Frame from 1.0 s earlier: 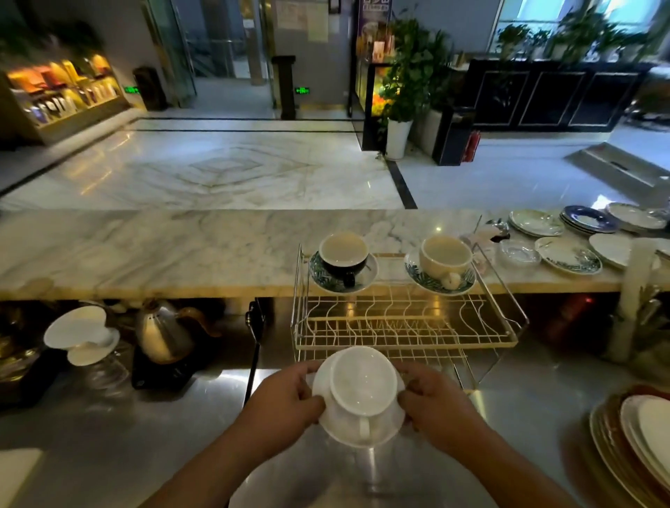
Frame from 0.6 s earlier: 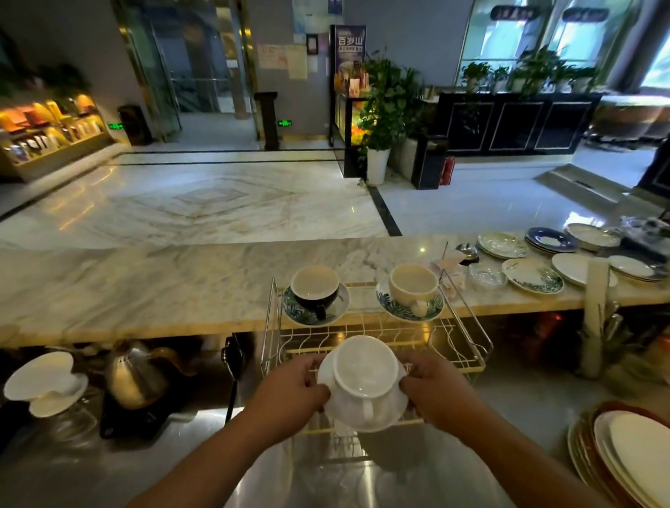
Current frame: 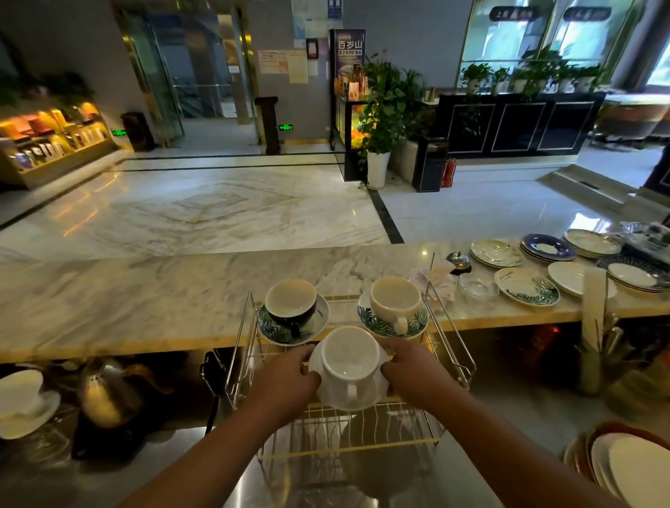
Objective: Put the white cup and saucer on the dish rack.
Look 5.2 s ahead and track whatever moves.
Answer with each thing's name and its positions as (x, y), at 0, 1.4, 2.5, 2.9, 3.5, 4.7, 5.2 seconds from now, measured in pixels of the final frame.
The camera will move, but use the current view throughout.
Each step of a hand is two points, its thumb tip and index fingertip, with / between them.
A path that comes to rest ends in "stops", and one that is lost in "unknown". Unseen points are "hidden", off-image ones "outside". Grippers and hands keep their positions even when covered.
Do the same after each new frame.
left hand: (318, 372)/(326, 341) (338, 442)/(328, 384) (318, 365)/(297, 348) (320, 367)/(298, 346) (321, 380)/(301, 356) (329, 389)/(316, 359) (327, 387)/(314, 355)
right hand: (384, 369)/(369, 345) (379, 426)/(372, 377) (399, 366)/(400, 337) (393, 365)/(400, 340) (385, 370)/(388, 343) (364, 387)/(374, 344) (364, 381)/(372, 347)

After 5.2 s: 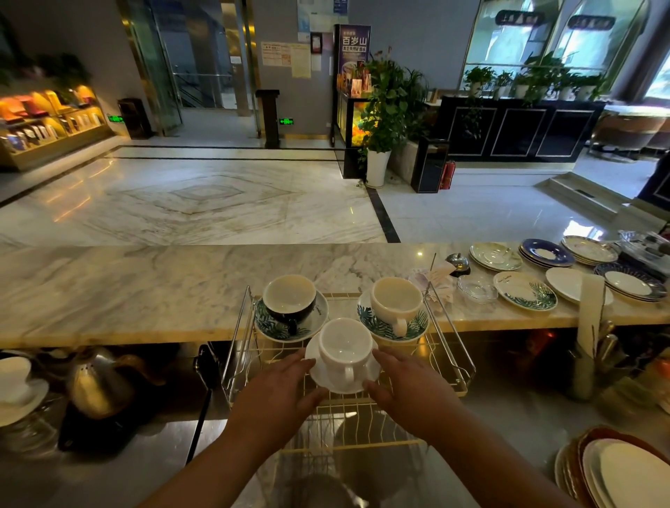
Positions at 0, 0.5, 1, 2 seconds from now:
left hand: (325, 385)/(313, 352) (303, 308)/(285, 276) (309, 310)/(289, 270) (333, 352)/(328, 327)
right hand: (364, 380)/(371, 346) (394, 304)/(404, 271) (377, 314)/(390, 267) (350, 360)/(360, 319)

